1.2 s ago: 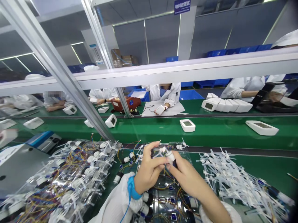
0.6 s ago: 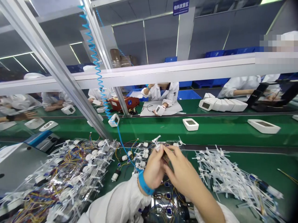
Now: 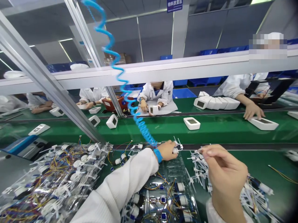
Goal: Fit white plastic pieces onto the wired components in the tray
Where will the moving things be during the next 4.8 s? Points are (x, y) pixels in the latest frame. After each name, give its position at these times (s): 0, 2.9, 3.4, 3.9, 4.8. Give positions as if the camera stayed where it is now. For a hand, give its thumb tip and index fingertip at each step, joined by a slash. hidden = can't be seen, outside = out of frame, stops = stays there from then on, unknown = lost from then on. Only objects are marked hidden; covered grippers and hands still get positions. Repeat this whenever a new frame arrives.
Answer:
left hand: (177, 157)/(176, 149) (133, 147)/(130, 147) (109, 133)/(115, 134) (84, 135)/(91, 136) (91, 148)/(108, 150)

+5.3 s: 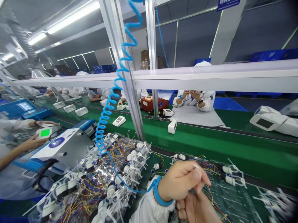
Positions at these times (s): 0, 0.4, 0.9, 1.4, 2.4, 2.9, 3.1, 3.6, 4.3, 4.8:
white and black wired pump: (196, 174) (211, 175) (232, 174) (245, 174) (230, 181) (228, 188) (226, 196) (231, 181) (274, 174) (286, 188)
right hand: (187, 182)/(179, 196) (206, 176)/(200, 173) (229, 173)/(217, 171) (238, 173)/(227, 171) (234, 182)/(216, 176) unknown

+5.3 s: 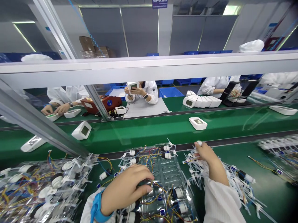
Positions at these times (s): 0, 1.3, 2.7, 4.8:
white and black wired pump: (199, 144) (192, 146) (197, 144) hidden
left hand: (152, 189)/(154, 182) (151, 190)/(153, 183) (151, 191)/(154, 186) (139, 159)/(141, 156)
right hand: (193, 142)/(195, 144) (187, 143)/(188, 146) (197, 140)/(194, 145) unknown

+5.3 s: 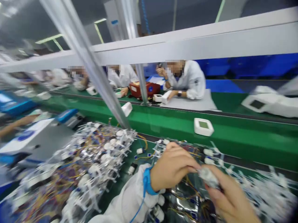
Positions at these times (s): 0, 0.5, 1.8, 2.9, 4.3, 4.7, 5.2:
white and black wired pump: hidden (215, 181) (214, 182) (212, 180) (211, 187) (215, 187) (215, 187)
white plastic branched tube piece: (203, 171) (208, 173) (208, 174) (206, 173) (205, 181) (208, 181) (208, 181)
left hand: (201, 168)/(201, 172) (199, 167)/(203, 170) (205, 170)/(204, 172) (204, 169)/(205, 171) (209, 178)/(206, 179) (212, 182)/(209, 182) (211, 179)/(208, 179)

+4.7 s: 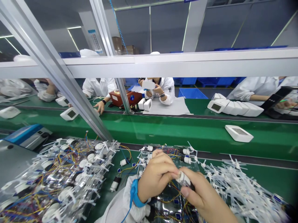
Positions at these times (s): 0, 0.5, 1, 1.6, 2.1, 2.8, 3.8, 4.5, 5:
white and black wired pump: (184, 180) (185, 179) (185, 182) (186, 182) (190, 175) (177, 171) (179, 171) stops
white plastic branched tube piece: (179, 175) (179, 175) (180, 178) (180, 176) (172, 158) (168, 156) (171, 160) (174, 163) (174, 168)
left hand: (180, 175)/(180, 176) (180, 173)/(179, 174) (181, 176)/(181, 180) (179, 174)/(179, 175) (169, 160)/(168, 152) (163, 158)/(163, 160) (173, 171)/(175, 173) (175, 175)/(175, 174) (178, 177)/(174, 178)
right hand: (178, 186)/(178, 186) (179, 186)/(179, 187) (178, 189)/(179, 189) (176, 188)/(179, 187) (182, 179)/(185, 183) (173, 176)/(169, 169) stops

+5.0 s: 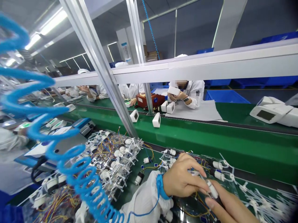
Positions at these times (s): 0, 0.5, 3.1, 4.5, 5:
white and black wired pump: (212, 188) (213, 189) (223, 174) (205, 169) (207, 169)
white plastic branched tube piece: (205, 180) hidden (210, 159) (204, 147) (218, 157)
left hand: (211, 192)/(205, 192) (210, 189)/(206, 190) (199, 176)/(202, 176) (234, 187)/(203, 154) (210, 174)/(219, 158)

